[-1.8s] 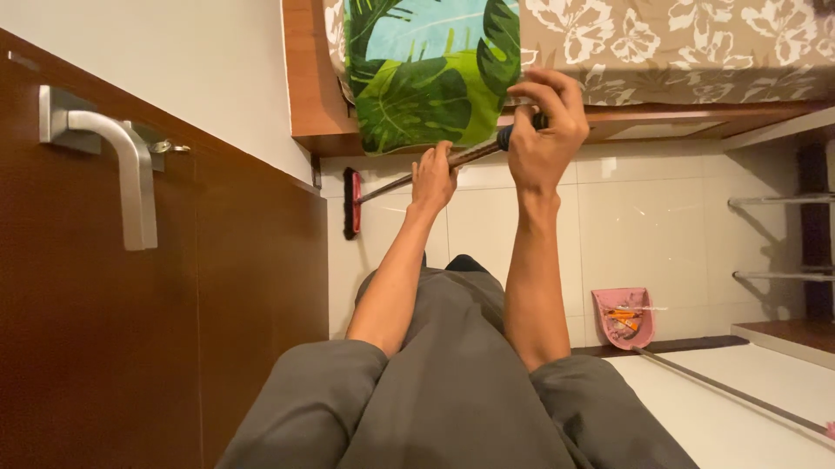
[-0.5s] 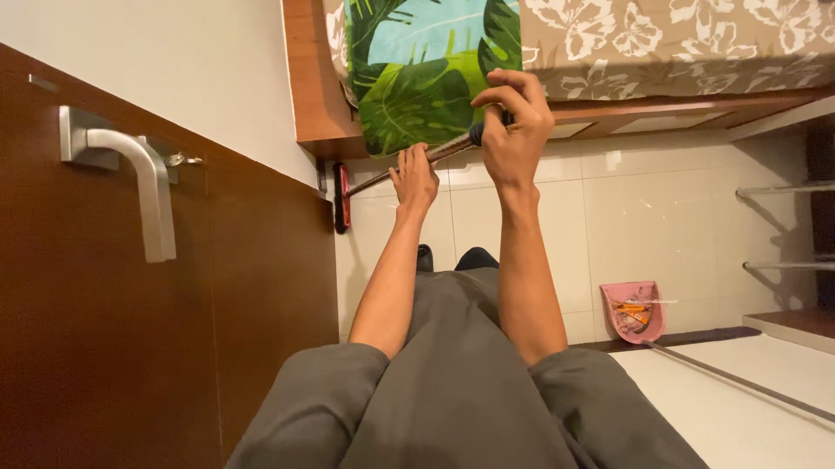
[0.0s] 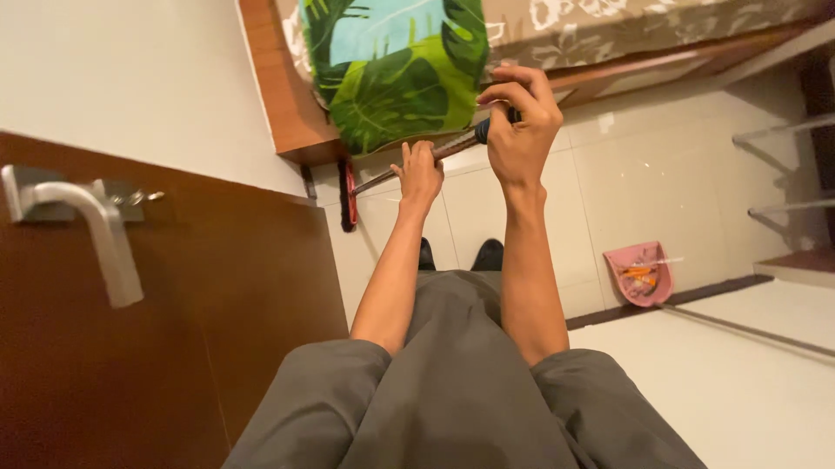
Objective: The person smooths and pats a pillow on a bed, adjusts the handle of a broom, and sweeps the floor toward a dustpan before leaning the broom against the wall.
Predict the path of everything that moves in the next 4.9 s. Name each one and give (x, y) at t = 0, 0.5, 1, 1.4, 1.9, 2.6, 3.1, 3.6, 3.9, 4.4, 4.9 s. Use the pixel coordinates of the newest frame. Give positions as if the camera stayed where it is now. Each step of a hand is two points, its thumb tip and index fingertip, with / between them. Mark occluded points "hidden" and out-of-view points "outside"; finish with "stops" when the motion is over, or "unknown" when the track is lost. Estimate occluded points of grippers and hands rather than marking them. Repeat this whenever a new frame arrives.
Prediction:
broom with red head and metal handle: (438, 152) (519, 140) (550, 130) (606, 127) (658, 123) (663, 125) (693, 125) (648, 129) (556, 141) (430, 168) (406, 165)
left hand: (436, 165)/(431, 146) (502, 156)/(497, 134) (521, 148)/(519, 129) (565, 146)/(567, 127) (611, 142)/(611, 123) (611, 145)/(612, 125) (643, 146)/(650, 122) (604, 144)/(609, 121) (530, 154)/(531, 132) (427, 179)/(425, 159) (413, 174)/(411, 155)
right hand: (501, 103)/(484, 98) (614, 83)/(597, 74) (665, 71)/(647, 64) (740, 74)/(727, 63) (821, 65)/(810, 56) (824, 66)/(810, 59) outside (830, 68)/(816, 46) (686, 74)/(672, 64) (505, 118)/(484, 108) (461, 115)/(437, 106)

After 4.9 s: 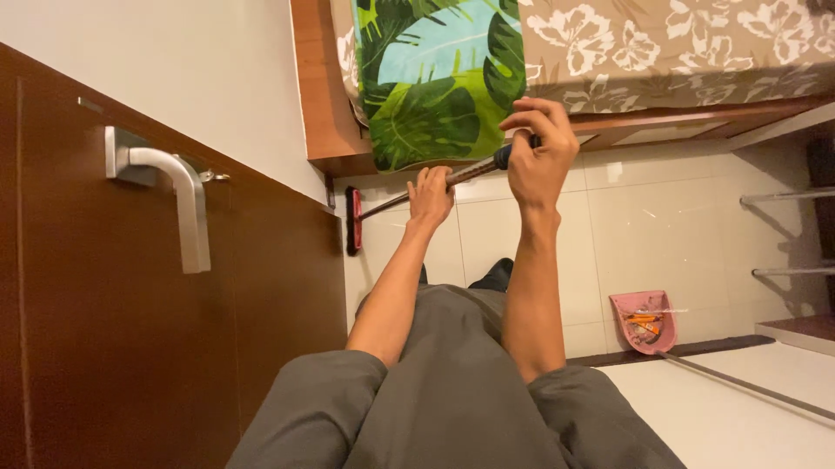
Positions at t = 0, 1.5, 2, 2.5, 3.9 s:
broom with red head and metal handle: (453, 179) (529, 168) (607, 159) (617, 167) (596, 189)
left hand: (449, 190)/(449, 172) (511, 181)/(509, 164) (574, 176)/(575, 157) (577, 181)/(578, 161) (560, 196)/(564, 178)
right hand: (526, 134)/(506, 123) (631, 127)/(614, 113) (738, 113)/(723, 93) (754, 121)/(739, 110) (723, 136)/(710, 131)

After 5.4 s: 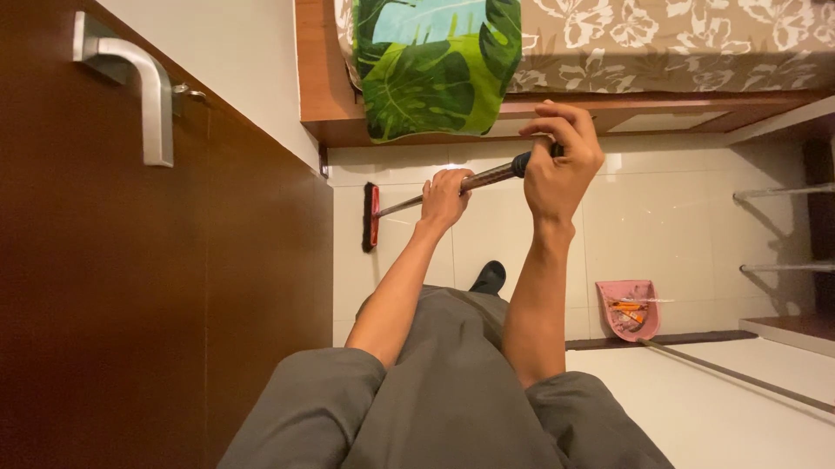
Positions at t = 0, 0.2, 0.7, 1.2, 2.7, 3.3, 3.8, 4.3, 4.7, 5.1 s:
broom with red head and metal handle: (470, 182) (481, 183) (472, 184) (542, 179) (498, 217) (500, 231) (488, 231) (582, 220) (680, 204) (759, 206)
left hand: (467, 195)/(469, 176) (476, 194)/(478, 175) (460, 196)/(459, 179) (520, 189)/(518, 173) (481, 222)/(479, 201) (489, 229)/(490, 211) (475, 235)/(473, 214) (553, 222)/(552, 203) (639, 207)/(637, 183) (707, 210)/(710, 185)
right hand: (547, 143)/(527, 127) (566, 148)/(545, 128) (555, 141)/(536, 134) (652, 138)/(634, 125) (577, 183)/(559, 176) (587, 199)/(567, 192) (564, 207)/(544, 201) (692, 195)/(675, 184) (821, 184)/(808, 171) outside

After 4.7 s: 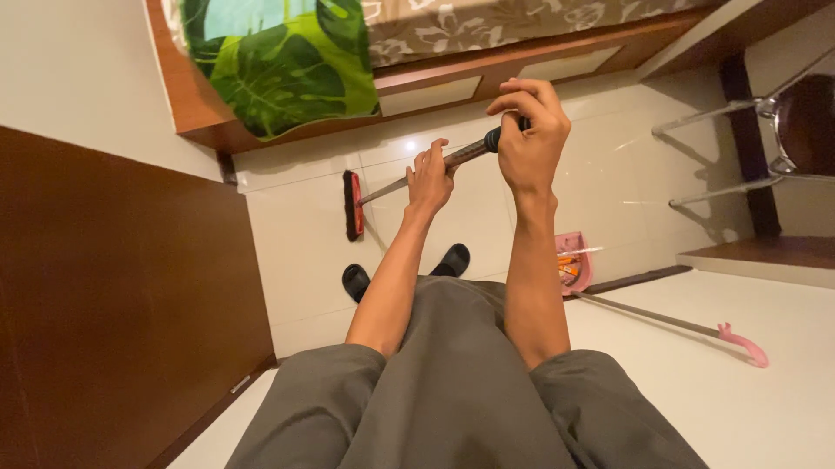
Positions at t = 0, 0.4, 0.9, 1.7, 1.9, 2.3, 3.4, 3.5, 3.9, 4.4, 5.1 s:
broom with red head and metal handle: (451, 160) (526, 148) (563, 134) (606, 118) (631, 114) (639, 108) (642, 94) (649, 102) (700, 143) (750, 183) (696, 158)
left hand: (453, 168)/(445, 144) (517, 159)/(513, 133) (538, 153)/(547, 125) (580, 137)/(580, 112) (608, 133)/(604, 107) (610, 132)/(612, 105) (600, 122)/(618, 104) (609, 128)/(628, 111) (650, 167)/(677, 154) (692, 208)/(721, 196) (643, 177)/(658, 167)
right hand: (516, 118)/(493, 107) (616, 107)/(596, 91) (680, 84)/(660, 67) (724, 65)/(705, 48) (743, 55)/(726, 38) (729, 52)/(715, 38) (769, 63)/(758, 47) (780, 76)/(769, 62) outside outside outside

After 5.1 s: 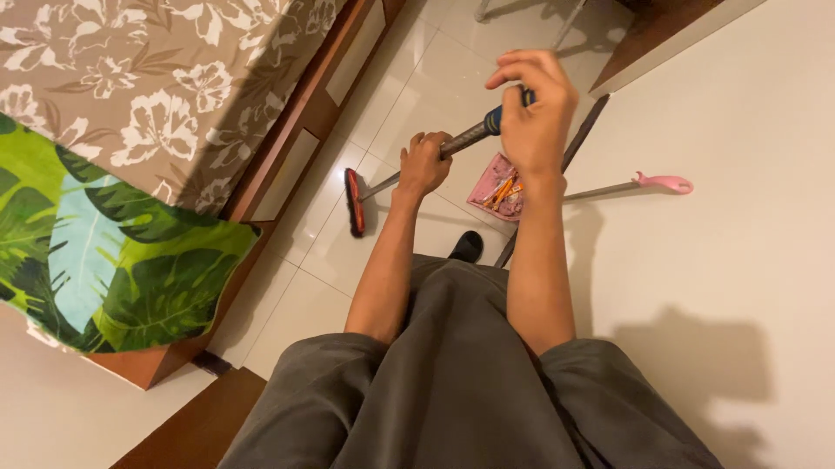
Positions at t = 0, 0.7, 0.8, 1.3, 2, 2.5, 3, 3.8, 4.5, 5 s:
broom with red head and metal handle: (449, 147) (488, 126) (487, 122) (490, 110) (482, 119) (537, 132) (582, 151) (575, 147) (639, 173) (657, 180)
left hand: (448, 161)/(451, 142) (502, 137)/(492, 104) (498, 133)/(493, 96) (496, 124)/(496, 88) (480, 130)/(482, 98) (538, 141)/(544, 114) (588, 163)/(592, 137) (572, 158)/(583, 135) (635, 186)/(651, 166) (670, 190)/(674, 150)
right hand: (518, 90)/(495, 83) (534, 76)/(506, 64) (528, 72)/(499, 66) (532, 58)/(505, 54) (577, 71)/(558, 63) (656, 95)/(643, 88) (725, 126)/(715, 99) (739, 119)/(724, 100) (826, 155)/(819, 128) outside

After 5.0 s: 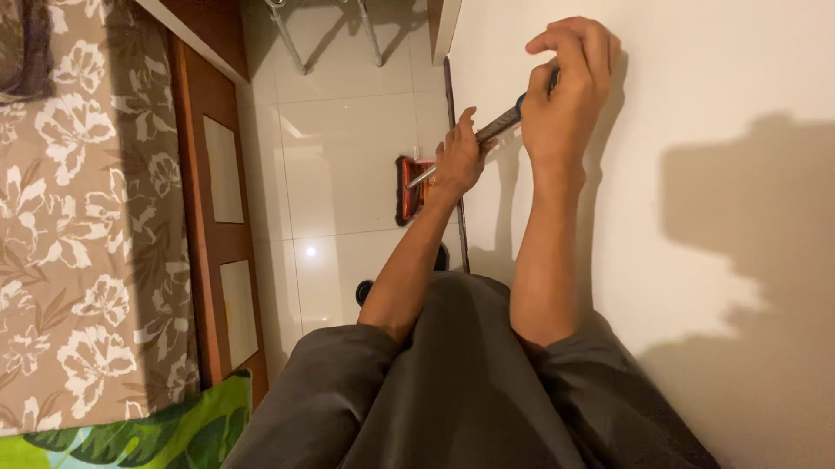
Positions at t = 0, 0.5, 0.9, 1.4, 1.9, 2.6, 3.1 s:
broom with red head and metal handle: (484, 134) (505, 128) (508, 122) (507, 124) (499, 131) stops
left hand: (492, 141)/(470, 110) (511, 136)/(495, 118) (509, 131)/(502, 109) (505, 135)/(500, 110) (476, 134)/(476, 111) (244, 199)/(212, 175) (139, 321)/(79, 315)
right hand: (555, 75)/(533, 54) (581, 70)/(583, 69) (583, 80)/(586, 58) (603, 95)/(597, 75) (533, 95)/(531, 76) (297, 153)/(278, 107) (174, 252)/(113, 212)

